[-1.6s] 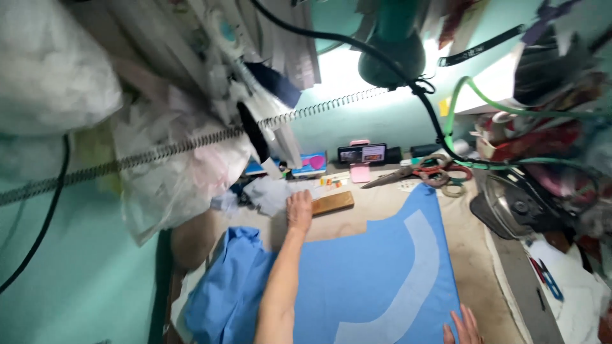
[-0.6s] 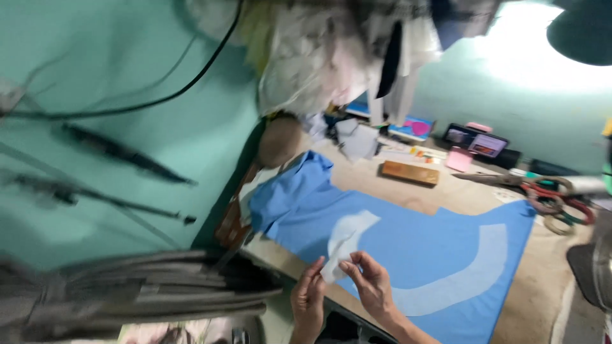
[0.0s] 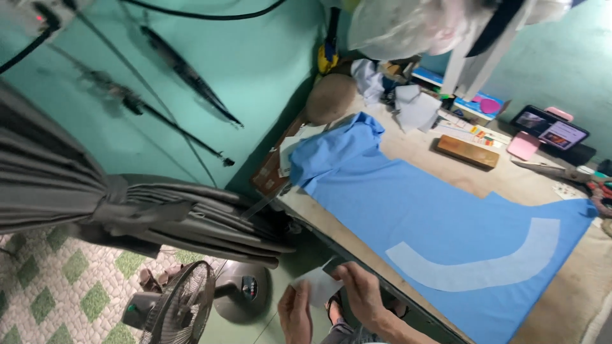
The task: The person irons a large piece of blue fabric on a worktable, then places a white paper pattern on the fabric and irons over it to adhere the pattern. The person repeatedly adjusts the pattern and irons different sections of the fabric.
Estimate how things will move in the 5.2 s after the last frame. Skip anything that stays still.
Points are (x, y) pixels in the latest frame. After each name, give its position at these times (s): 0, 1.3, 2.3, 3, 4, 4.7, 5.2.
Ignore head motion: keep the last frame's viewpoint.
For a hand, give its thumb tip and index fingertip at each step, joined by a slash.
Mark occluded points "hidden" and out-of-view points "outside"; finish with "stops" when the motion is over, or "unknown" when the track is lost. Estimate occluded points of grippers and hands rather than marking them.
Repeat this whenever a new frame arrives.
curved white pattern strip: (318, 286) (388, 248) (429, 209) stops
left hand: (303, 281)/(310, 282) (371, 257)/(370, 255) (370, 215)/(363, 212) (375, 202)/(370, 203) (372, 198)/(367, 197) (364, 203)/(359, 202) (361, 204)/(356, 202)
right hand: (343, 268)/(335, 278) (445, 242)/(445, 247) (490, 214)/(489, 215) (474, 204)/(477, 206) (482, 211)/(486, 213) stops

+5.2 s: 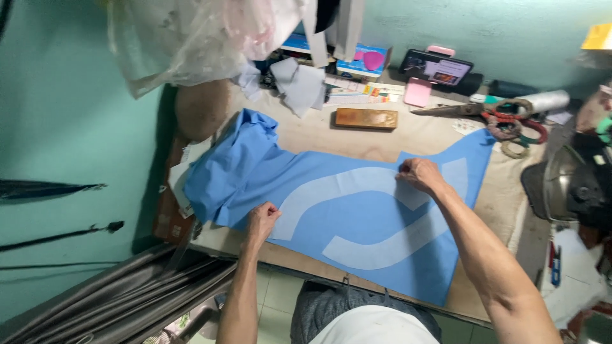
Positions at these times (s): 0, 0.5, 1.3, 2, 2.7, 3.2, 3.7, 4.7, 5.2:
left hand: (282, 213)/(276, 213) (281, 214)/(275, 214) (285, 220)/(280, 208) (326, 227)/(307, 203) (336, 249)/(321, 240) (333, 251)/(325, 249) (332, 247)/(324, 236) (333, 243)/(319, 227) (388, 273)/(386, 252)
right hand: (396, 175)/(401, 174) (396, 173)/(400, 173) (397, 175)/(404, 168) (347, 216)/(344, 181) (440, 224)/(464, 207) (427, 242)/(446, 218) (427, 246)/(444, 221) (433, 242)/(452, 219) (436, 241)/(454, 216)

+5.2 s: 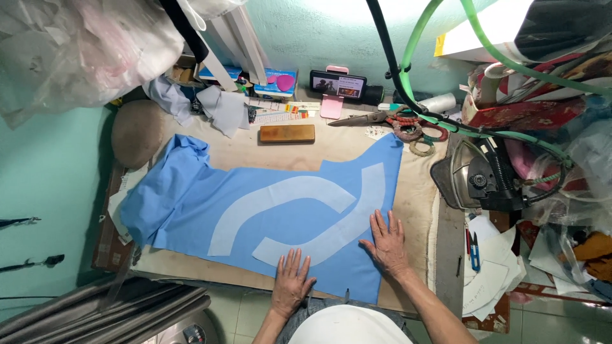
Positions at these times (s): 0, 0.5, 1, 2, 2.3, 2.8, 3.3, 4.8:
right hand: (359, 241)/(370, 215) (359, 240)/(371, 214) (359, 240)/(372, 214) (360, 240)/(373, 214) (356, 249)/(361, 221) (357, 249)/(362, 222) (357, 248)/(364, 221) (367, 231)/(376, 204)

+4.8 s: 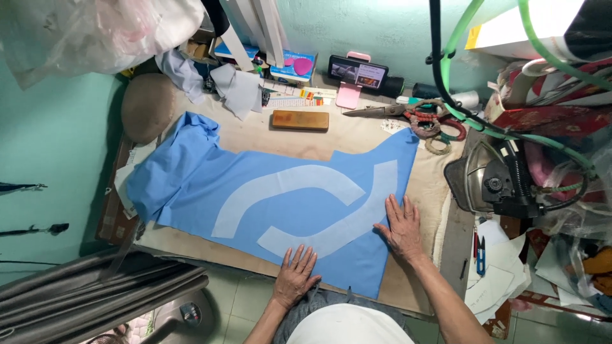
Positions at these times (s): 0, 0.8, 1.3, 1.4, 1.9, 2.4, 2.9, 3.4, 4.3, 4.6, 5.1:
left hand: (322, 275)/(318, 253) (324, 282)/(317, 252) (330, 282)/(323, 255) (332, 281)/(324, 255) (334, 281)/(326, 257) (339, 279)/(331, 255) (339, 280)/(331, 256) (340, 280)/(331, 254) (343, 276)/(336, 254) (327, 272)/(319, 253) (272, 244)/(266, 246)
right hand: (374, 225)/(386, 198) (376, 226)/(384, 196) (379, 228)/(385, 196) (378, 230)/(383, 198) (383, 227)/(384, 196) (383, 224)/(386, 193) (385, 189)/(393, 163) (385, 189)/(395, 163) (377, 205)/(385, 181) (375, 217)/(380, 196) (373, 223)/(378, 202)

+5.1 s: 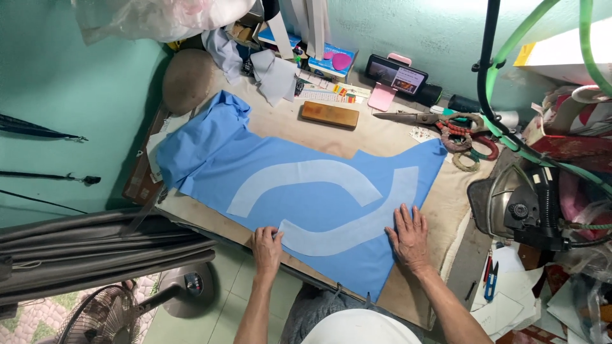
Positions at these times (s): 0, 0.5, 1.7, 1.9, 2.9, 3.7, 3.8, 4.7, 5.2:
left hand: (283, 232)/(276, 232) (275, 222)/(268, 216) (327, 238)/(320, 216) (348, 258)/(339, 230) (237, 193)/(233, 191) (243, 194)/(237, 197) (240, 195)/(236, 197) (258, 175)/(251, 170) (242, 198)/(243, 196)
right hand: (385, 229)/(394, 209) (384, 229)/(393, 210) (380, 231)/(392, 208) (381, 230)/(393, 207) (365, 177)/(369, 174) (356, 171)/(363, 170) (356, 172)/(362, 171) (339, 172)/(344, 165) (325, 176)/(330, 170)

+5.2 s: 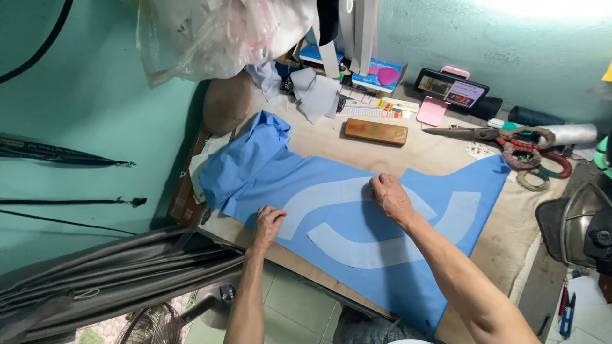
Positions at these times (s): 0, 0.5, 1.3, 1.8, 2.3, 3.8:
left hand: (284, 216)/(286, 214) (273, 221)/(279, 218) (364, 200)/(368, 192) (364, 270)/(358, 251) (353, 261)/(346, 243) (360, 269)/(361, 269)
right hand: (371, 192)/(376, 186) (373, 189)/(375, 183) (453, 192)/(450, 183) (467, 238)/(476, 220) (453, 244)/(463, 224) (453, 244)/(461, 226)

